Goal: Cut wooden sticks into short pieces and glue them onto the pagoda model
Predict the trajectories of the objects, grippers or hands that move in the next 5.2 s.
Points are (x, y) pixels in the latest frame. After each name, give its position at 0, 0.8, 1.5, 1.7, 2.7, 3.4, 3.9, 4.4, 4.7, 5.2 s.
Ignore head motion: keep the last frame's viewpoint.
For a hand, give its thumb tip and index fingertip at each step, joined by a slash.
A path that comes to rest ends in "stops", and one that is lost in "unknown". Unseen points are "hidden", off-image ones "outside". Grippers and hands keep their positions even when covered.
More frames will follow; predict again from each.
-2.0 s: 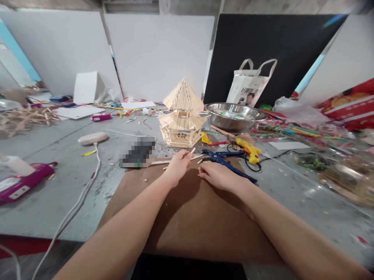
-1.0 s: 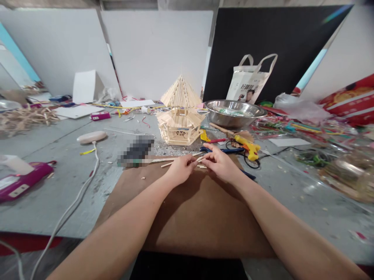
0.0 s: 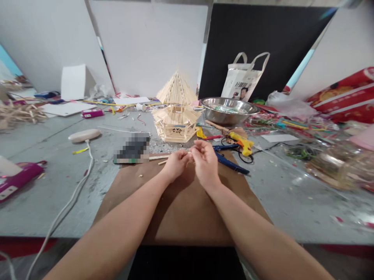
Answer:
short wooden stick piece: (193, 148) (197, 152) (197, 152) (197, 153) (198, 154) (199, 155) (198, 154) (200, 155) (204, 156) (204, 156)
left hand: (192, 156)/(190, 162) (196, 155)/(193, 161) (196, 157)/(193, 165) (196, 158)/(193, 167) (195, 158)/(198, 163) (198, 159)/(200, 163) (196, 159)/(198, 162) (195, 157)/(194, 164) (192, 155)/(190, 163) (189, 153)/(188, 161)
right hand: (194, 150)/(195, 144) (196, 153)/(195, 155) (197, 155)/(195, 157) (196, 156)/(196, 159) (201, 152)/(200, 154) (200, 153)/(201, 157) (200, 152)/(201, 155) (201, 151)/(201, 154) (210, 153)/(211, 143) (220, 157)/(223, 157)

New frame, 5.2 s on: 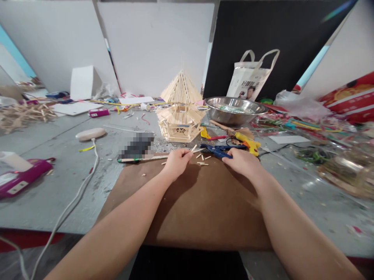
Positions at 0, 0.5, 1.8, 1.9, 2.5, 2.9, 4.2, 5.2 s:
blue cutting pliers: (223, 154) (246, 125) (243, 133) (233, 138) (210, 157) (210, 158) (209, 160) (219, 175)
left hand: (192, 153)/(191, 161) (192, 150)/(193, 150) (197, 150)/(198, 153) (195, 148)/(195, 151) (193, 149)/(191, 156) (192, 151)/(191, 158) (192, 151)/(190, 161) (192, 165)/(193, 169)
right hand: (224, 158)/(227, 158) (233, 141)/(234, 141) (229, 149)/(225, 144) (224, 150)/(223, 142) (213, 166)/(208, 151) (213, 166)/(207, 152) (211, 168)/(210, 165) (214, 180)/(220, 186)

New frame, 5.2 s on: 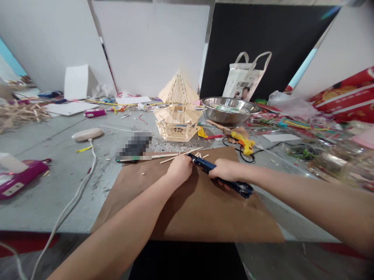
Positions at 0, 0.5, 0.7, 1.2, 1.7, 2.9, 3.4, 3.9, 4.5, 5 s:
blue cutting pliers: (216, 172) (218, 170) (226, 159) (234, 145) (246, 134) (240, 162) stops
left hand: (191, 163)/(191, 167) (192, 159)/(191, 165) (192, 158)/(191, 164) (192, 158)/(192, 163) (189, 155)/(189, 159) (190, 156)/(190, 160) (190, 156)/(190, 160) (190, 156)/(190, 160) (191, 155)/(191, 159) (191, 157)/(193, 155)
right hand: (211, 177)/(217, 183) (213, 176)/(217, 180) (218, 163)/(224, 169) (225, 149)/(236, 147) (235, 134)/(239, 141) (247, 157)/(246, 160) (249, 160)/(249, 164) (210, 140)/(208, 140) (204, 140)/(205, 141) (206, 151)/(204, 151)

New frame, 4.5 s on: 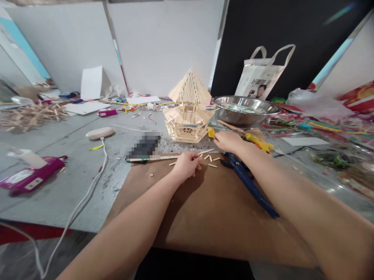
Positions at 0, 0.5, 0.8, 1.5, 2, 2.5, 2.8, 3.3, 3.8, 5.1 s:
thin wooden stick: (199, 156) (201, 156) (202, 155) (207, 159) (208, 161) (208, 161) (209, 162) stops
left hand: (201, 158)/(201, 162) (202, 160)/(203, 158) (203, 160)/(202, 161) (209, 163)/(210, 167) (211, 164)/(212, 168) (213, 165)/(212, 170) (214, 166)/(213, 171) (212, 165)/(215, 166) (215, 165)/(216, 168) (215, 165)/(213, 173)
right hand: (215, 142)/(216, 143) (218, 154)/(215, 154) (215, 165)/(212, 167) (215, 157)/(214, 157) (212, 160)/(212, 162) (212, 161)/(212, 164) (211, 160)/(212, 162) (215, 156)/(217, 157) (215, 157)/(216, 158) (213, 159)/(214, 160)

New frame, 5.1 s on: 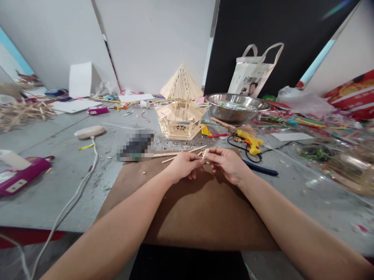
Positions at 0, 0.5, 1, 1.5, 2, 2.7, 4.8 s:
thin wooden stick: (202, 159) (197, 152) (199, 155) (199, 155) (198, 155) (199, 155) (193, 147)
left hand: (207, 161)/(205, 168) (201, 150)/(200, 161) (201, 156)/(199, 159) (201, 155)/(201, 161) (200, 155)/(199, 163) (201, 157)/(199, 162) (196, 149)/(195, 157)
right hand: (204, 154)/(206, 155) (204, 159)/(199, 160) (203, 159)/(200, 154) (204, 157)/(203, 158) (203, 158)/(201, 158) (204, 157)/(205, 154) unknown

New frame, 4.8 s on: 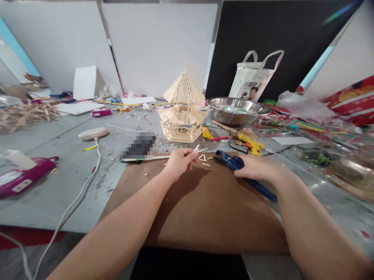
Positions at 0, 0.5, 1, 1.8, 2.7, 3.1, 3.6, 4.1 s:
blue cutting pliers: hidden (225, 155) (219, 159) (218, 161) stops
left hand: (198, 152)/(197, 159) (200, 153)/(200, 160) (204, 157)/(203, 165) (203, 156)/(201, 164) (199, 160)/(199, 163) (200, 159)/(197, 162) (199, 157)/(197, 162) (204, 155)/(197, 164)

